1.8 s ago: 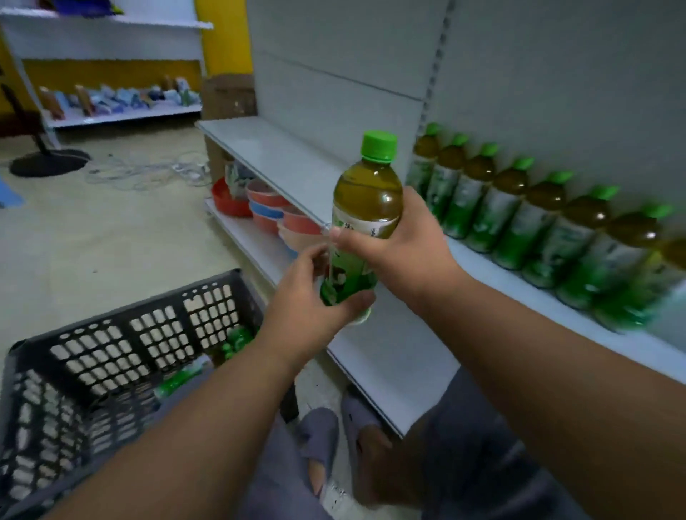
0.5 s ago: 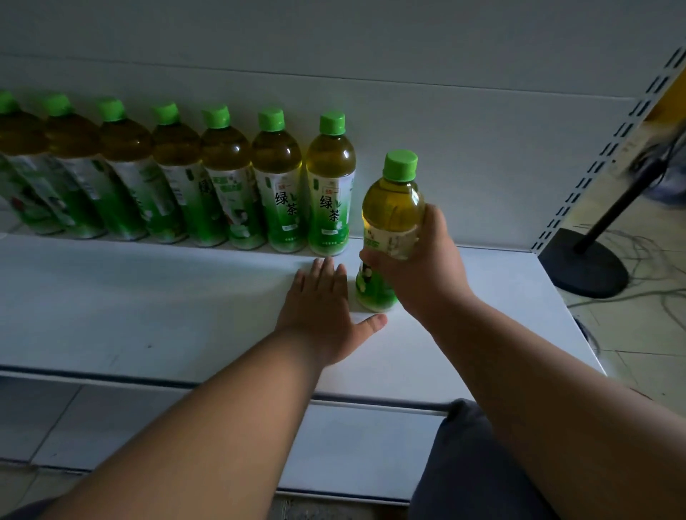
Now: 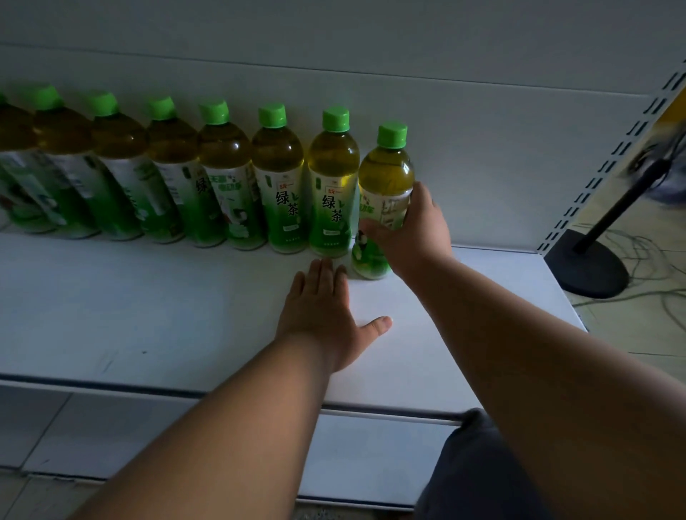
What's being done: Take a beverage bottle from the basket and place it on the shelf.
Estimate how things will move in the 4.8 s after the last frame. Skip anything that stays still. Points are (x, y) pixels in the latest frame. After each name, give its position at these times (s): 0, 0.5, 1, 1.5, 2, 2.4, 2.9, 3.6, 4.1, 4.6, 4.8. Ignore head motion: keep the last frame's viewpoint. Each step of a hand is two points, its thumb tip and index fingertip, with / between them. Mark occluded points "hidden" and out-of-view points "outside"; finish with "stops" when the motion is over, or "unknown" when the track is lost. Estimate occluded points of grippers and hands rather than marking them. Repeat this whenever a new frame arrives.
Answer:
green tea bottle: (382, 204) (382, 189) stops
left hand: (386, 314)/(339, 260) (385, 312)/(339, 257) (226, 366)/(164, 290) unknown
right hand: (361, 223)/(394, 195) (355, 213)/(399, 181) (193, 320)/(234, 224) unknown

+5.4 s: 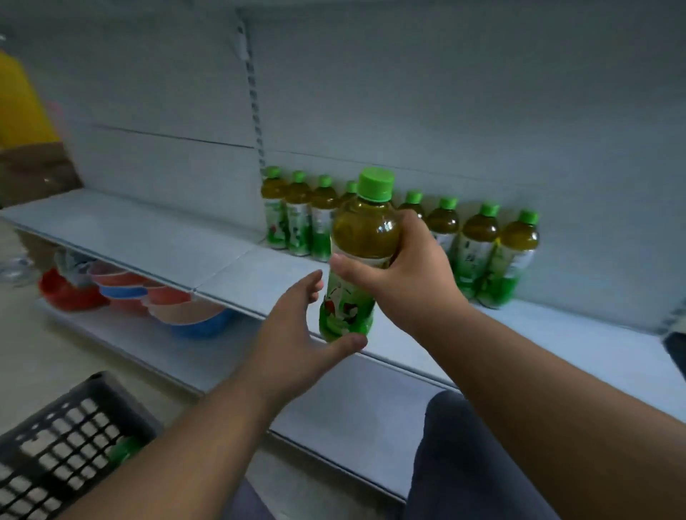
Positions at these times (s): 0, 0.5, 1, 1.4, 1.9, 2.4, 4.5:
green tea bottle: (358, 257) (551, 286) (567, 300) (565, 284) (553, 266) stops
left hand: (365, 336)/(325, 268) (534, 353)/(498, 287) (544, 361)/(509, 312) (541, 363)/(504, 313) (539, 362)/(504, 313) (486, 351)/(462, 303) outside
right hand: (328, 260)/(367, 228) (528, 279)/(567, 266) (543, 298)/(583, 283) (539, 301)/(576, 293) (531, 286)/(565, 273) (483, 323)/(511, 293) (115, 511)/(132, 499)

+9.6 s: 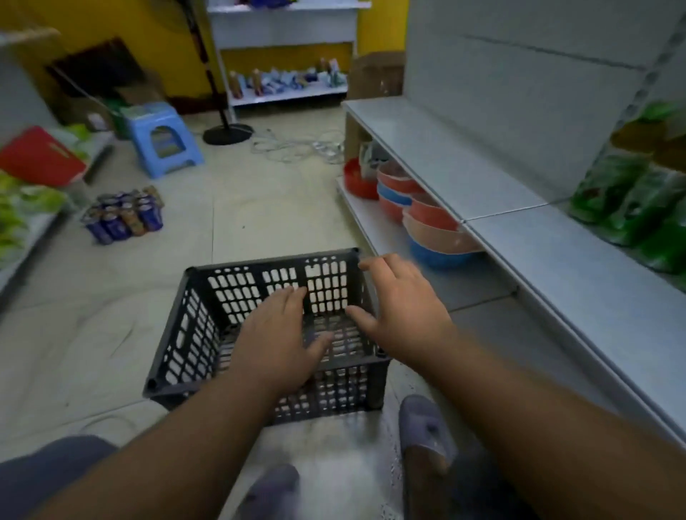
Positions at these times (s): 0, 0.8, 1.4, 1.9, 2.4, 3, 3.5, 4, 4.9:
green tea bottle: hidden (284, 335) (282, 339) (294, 275) (448, 239) hidden hidden hidden hidden
left hand: (335, 328)/(302, 278) (263, 336)/(230, 320) (263, 343)/(236, 329) (290, 319)/(264, 276) (438, 323)/(405, 227) outside unknown
right hand: (346, 305)/(359, 259) (292, 357)/(279, 345) (285, 355)/(279, 334) (288, 275)/(314, 257) (411, 200)/(473, 191) outside unknown

